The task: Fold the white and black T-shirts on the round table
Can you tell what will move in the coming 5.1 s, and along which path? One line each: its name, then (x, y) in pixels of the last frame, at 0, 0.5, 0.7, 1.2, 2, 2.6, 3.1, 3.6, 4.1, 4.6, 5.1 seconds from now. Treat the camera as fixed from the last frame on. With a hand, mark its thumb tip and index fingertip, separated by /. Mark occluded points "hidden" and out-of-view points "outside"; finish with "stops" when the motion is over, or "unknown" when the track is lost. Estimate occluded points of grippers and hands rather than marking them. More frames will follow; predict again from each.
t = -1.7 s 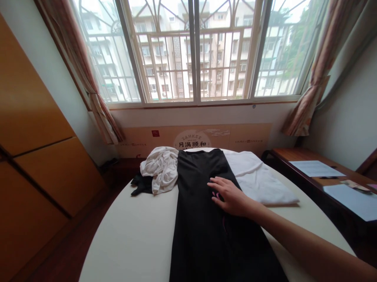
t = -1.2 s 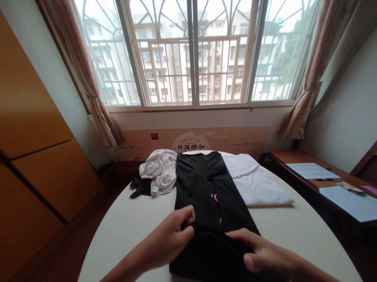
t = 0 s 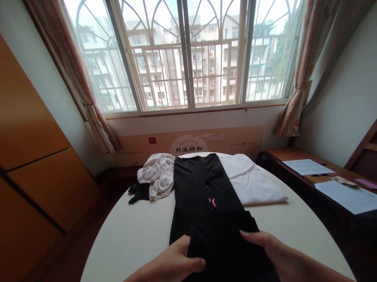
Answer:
black T-shirt: (211, 219) (210, 222) (210, 223) (205, 203) (203, 200) (201, 204) (202, 197) (206, 204) (205, 200) stops

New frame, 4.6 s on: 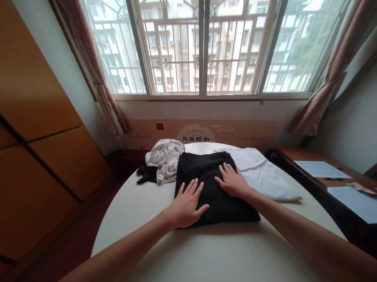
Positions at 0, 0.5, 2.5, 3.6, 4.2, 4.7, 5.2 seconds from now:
black T-shirt: (211, 189) (211, 190) (255, 171) (270, 168) stops
left hand: (210, 206)/(206, 184) (186, 167)/(180, 166) (230, 163)/(227, 156) (255, 198)/(237, 172) (253, 196)/(236, 173) (202, 150)/(200, 149) (169, 161)/(169, 159)
right hand: (216, 178)/(219, 167) (224, 160)/(232, 152) (261, 155)/(262, 152) (236, 158)/(238, 152) (241, 159)/(243, 154) (237, 171)/(243, 161) (241, 171)/(243, 163)

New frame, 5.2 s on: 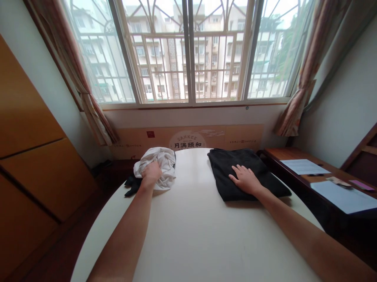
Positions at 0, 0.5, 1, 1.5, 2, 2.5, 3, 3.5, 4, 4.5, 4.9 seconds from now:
white T-shirt: (157, 167) (162, 174) (198, 197) (201, 192) (202, 184) (200, 185) (200, 178) (203, 179) (203, 179) (197, 171) (185, 173)
left hand: (158, 171)/(160, 168) (173, 154)/(172, 149) (211, 164)/(209, 161) (178, 172)/(182, 167) (182, 155)/(181, 157) (183, 183)/(175, 181) (161, 156)/(162, 157) (170, 160)/(164, 165) (163, 157)/(163, 161) (165, 150)/(163, 149) (199, 197)/(200, 198)
right hand: (230, 176)/(232, 167) (232, 176)/(232, 169) (215, 190)/(209, 197) (225, 172)/(229, 178) (231, 172)/(231, 177) (241, 158)/(242, 168) (241, 182)/(244, 181) (255, 172)/(253, 174) (242, 167)/(243, 169) (232, 151)/(232, 153) (221, 161)/(221, 161)

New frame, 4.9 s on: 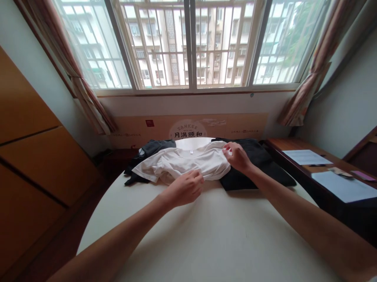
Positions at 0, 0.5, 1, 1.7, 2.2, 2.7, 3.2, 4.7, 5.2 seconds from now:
white T-shirt: (186, 163) (193, 159) (200, 172) (197, 167) (203, 170) (200, 174) (197, 187) (201, 203) (201, 204)
left hand: (200, 187)/(202, 188) (183, 171)/(187, 173) (156, 156)/(160, 157) (185, 180)/(189, 179) (160, 154)/(164, 155) (202, 207)/(203, 205) (149, 180)/(143, 187) (154, 145)/(152, 145) (172, 150)/(173, 147)
right hand: (224, 151)/(223, 150) (219, 171)/(217, 174) (242, 153)/(240, 151) (232, 162)/(231, 164) (249, 150)/(248, 157) (235, 158)/(232, 156) (245, 189)/(234, 191) unknown

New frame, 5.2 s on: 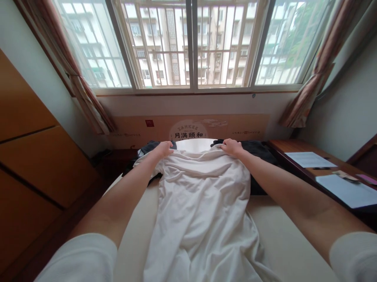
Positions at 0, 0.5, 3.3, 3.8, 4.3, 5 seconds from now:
right hand: (221, 146)/(222, 146) (227, 139)/(228, 140) unknown

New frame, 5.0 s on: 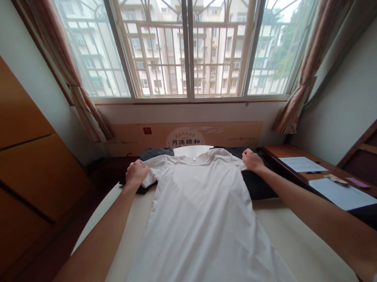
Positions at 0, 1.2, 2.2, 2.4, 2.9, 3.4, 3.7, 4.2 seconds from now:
white T-shirt: (201, 213) (200, 220) (204, 224) (206, 226) (207, 224) (205, 226) (204, 221) (201, 219)
left hand: (147, 167)/(142, 164) (153, 158)/(154, 155) (178, 156)/(178, 152) (181, 155)/(177, 150) (180, 155)/(177, 153) (157, 167)/(149, 162) (154, 168)/(146, 162) (148, 169)/(133, 168)
right hand: (242, 156)/(242, 157) (225, 151)/(222, 150) (206, 150)/(206, 148) (206, 153)/(208, 150) (216, 152)/(222, 148) (221, 162)/(225, 156) (236, 162)/(239, 158) (245, 162)/(248, 158)

